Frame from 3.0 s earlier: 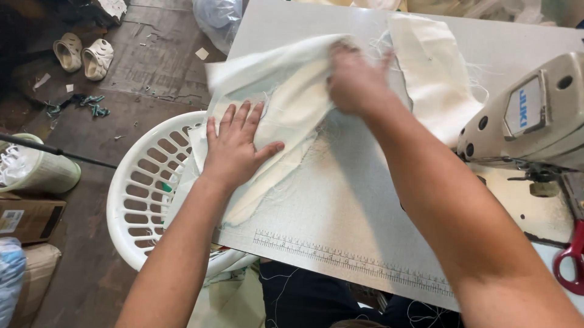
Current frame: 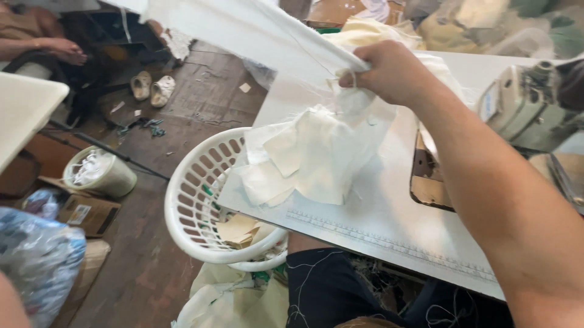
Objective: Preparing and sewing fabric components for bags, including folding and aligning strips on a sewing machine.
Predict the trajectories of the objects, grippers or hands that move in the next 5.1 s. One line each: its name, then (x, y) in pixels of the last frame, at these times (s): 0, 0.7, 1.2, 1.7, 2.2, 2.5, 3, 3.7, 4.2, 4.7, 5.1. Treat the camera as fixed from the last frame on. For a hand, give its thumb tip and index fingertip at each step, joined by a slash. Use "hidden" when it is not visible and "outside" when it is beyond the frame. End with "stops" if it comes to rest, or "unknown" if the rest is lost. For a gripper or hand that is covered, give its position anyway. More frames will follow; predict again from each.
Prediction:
long white fabric strip: (246, 32) (243, 127) (357, 263) (335, 305) stops
cream fabric strip: hidden hidden hidden hidden hidden hidden hidden (302, 132) (348, 169) (346, 194) (337, 215)
frayed cream fabric strip: (315, 155) (315, 155) (315, 155) (315, 155) (325, 154) (327, 143) (340, 151) (328, 192) (310, 168) stops
right hand: (345, 84)/(351, 84) (453, 143)/(435, 137) (535, 286)/(510, 245) outside (367, 296)/(362, 279) (351, 181)/(355, 169) (418, 160)/(416, 153) (355, 136)/(367, 131) (398, 162)/(409, 179) (387, 207)/(382, 192) (349, 165)/(331, 139)

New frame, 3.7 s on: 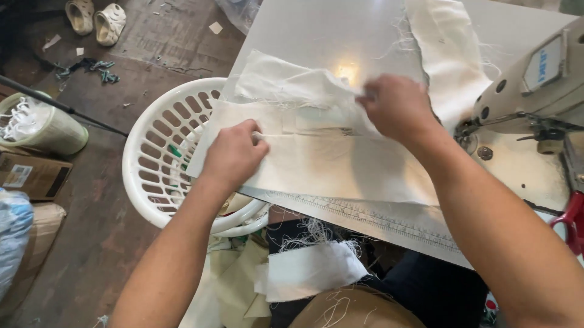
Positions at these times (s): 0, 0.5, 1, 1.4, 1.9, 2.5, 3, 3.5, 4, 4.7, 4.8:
cream fabric strip: hidden hidden hidden hidden (323, 107) (308, 166) (316, 107) (377, 193) (388, 189) (371, 192) (374, 190)
cream fabric strip: hidden hidden (284, 111) (284, 125) (310, 95) (299, 154) (290, 92) (298, 105) stops
cream fabric strip: (297, 87) (378, 146) (350, 169) (339, 194) (339, 194) (352, 190) (307, 131) (363, 131) stops
frayed cream fabric strip: (328, 166) (325, 143) (325, 143) (325, 143) (325, 143) (309, 148) (305, 149) (257, 144) (257, 144) hidden hidden
left hand: (258, 145)/(256, 138) (254, 125)/(270, 128) (324, 183)/(331, 162) (260, 126)/(249, 94) (251, 71)/(245, 73) (263, 133)/(258, 134) (224, 66)/(219, 59) (329, 159)/(328, 152) (393, 213)/(402, 175) (355, 112)/(359, 109) (337, 67)/(336, 73)
right hand: (358, 95)/(371, 90) (420, 133)/(431, 155) (387, 179)/(382, 163) (345, 130)/(327, 97) (435, 136)/(409, 139) (340, 172)/(340, 150) (376, 100)/(369, 93) (496, 205)/(475, 186) (420, 243)/(429, 210) (407, 252)/(436, 204) (413, 247)/(442, 200)

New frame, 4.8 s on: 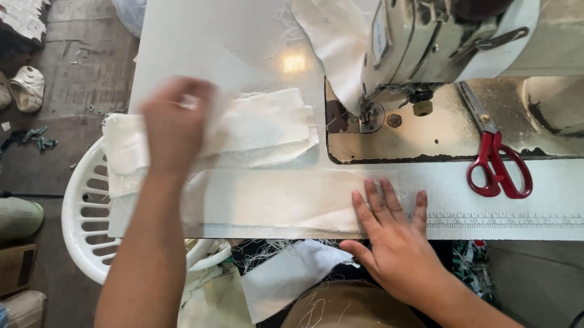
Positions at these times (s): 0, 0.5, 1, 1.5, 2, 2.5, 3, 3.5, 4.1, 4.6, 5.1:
cream fabric strip: (292, 196) (273, 180) (288, 203) (285, 202) (283, 202) (276, 185) (263, 157) (265, 158) (261, 150) (264, 139) (262, 111)
left hand: (205, 90)/(209, 95) (363, 183)/(349, 138) (370, 175)/(356, 180) (356, 167)/(341, 174) (366, 172)/(350, 172) (371, 184)/(371, 154) (362, 155)/(357, 128) (366, 151)/(356, 132) (364, 156)/(353, 132) (361, 139)/(355, 115) (356, 108)/(353, 86)
right hand: (343, 240)/(357, 186) (372, 172)/(361, 158) (412, 219)/(397, 208) (439, 215)/(441, 204) (393, 207)/(398, 199) (376, 185)/(379, 179) (368, 159)/(369, 149) (370, 155)/(372, 145) (569, 152)/outside (571, 149)/outside (576, 145)/outside

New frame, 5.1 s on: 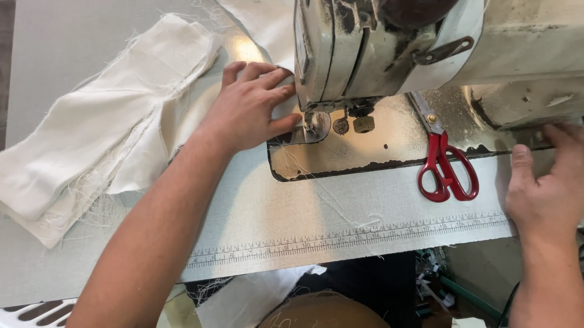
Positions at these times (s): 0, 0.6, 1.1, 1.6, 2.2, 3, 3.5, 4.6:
cream fabric strip: (196, 123) (222, 109) (238, 25) (246, 35) stops
cream fabric strip: (100, 114) (111, 107) (59, 107) (39, 118) (27, 99) outside (276, 284) (236, 203)
cream fabric strip: (123, 132) (130, 129) (88, 117) (63, 122) stops
frayed cream fabric strip: hidden (153, 138) (117, 119) (103, 132) stops
left hand: (301, 117)/(297, 90) (113, 73)/(111, 67) (63, 89)/(32, 90) (69, 119)/(68, 128) (90, 125)/(60, 126) outside (176, 283)/(178, 262) (150, 183)/(150, 193)
right hand: (520, 145)/(549, 127) (318, 231)/(310, 210) (149, 87)/(163, 53) (147, 81)/(148, 77) (82, 105)/(84, 98) outside (286, 262)/(294, 255) (363, 235)/(358, 210)

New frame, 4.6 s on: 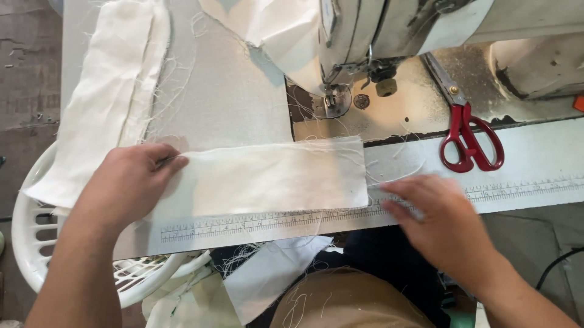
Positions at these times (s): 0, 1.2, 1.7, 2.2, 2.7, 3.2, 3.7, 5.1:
cream fabric strip: (260, 179) (237, 184) (238, 185) (237, 183) (222, 159) (222, 154) (223, 150) (223, 106)
left hand: (183, 159)/(182, 170) (334, 159)/(321, 116) (336, 151)/(322, 154) (335, 151)/(328, 128) (332, 150)/(329, 120) (331, 143)/(324, 110) (332, 145)/(321, 115) (213, 47)/(218, 27)
right hand: (382, 208)/(377, 184) (391, 170)/(387, 164) (376, 192)/(368, 188) (378, 197)/(358, 173) (352, 180)/(337, 142) (496, 117)/(492, 94) (549, 113)/outside (481, 134)/(493, 109)

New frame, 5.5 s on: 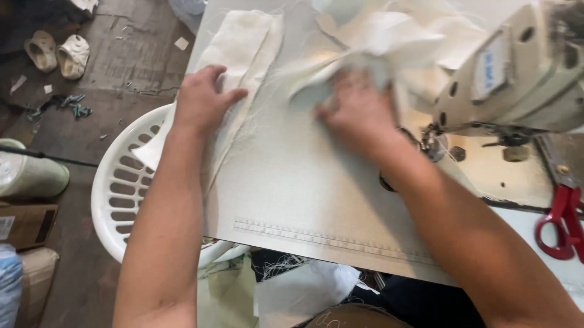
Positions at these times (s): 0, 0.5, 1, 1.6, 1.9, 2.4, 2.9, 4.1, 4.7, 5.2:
cream fabric strip: (365, 59) (404, 54) (396, 60) stops
cream fabric strip: (219, 87) (208, 79) (191, 31) (334, 207) (343, 205) (333, 204) (329, 207) (327, 196) (330, 161) (332, 149)
left hand: (244, 92)/(224, 69) (221, 64)/(224, 69) (160, 71)/(150, 47) (267, 177)/(259, 171) (275, 174)/(267, 167) (274, 176)/(266, 163) (290, 171)/(284, 148) (416, 223)/(430, 206) (422, 183)/(423, 164) (425, 179)/(425, 153)
right hand: (320, 104)/(337, 79) (330, 71)/(341, 50) (243, 20)/(244, 19) (452, 217)/(452, 206) (403, 253)/(399, 229) (469, 261)/(522, 218) (404, 286)/(425, 234) (425, 255)/(428, 219) (506, 221)/(512, 187) unknown

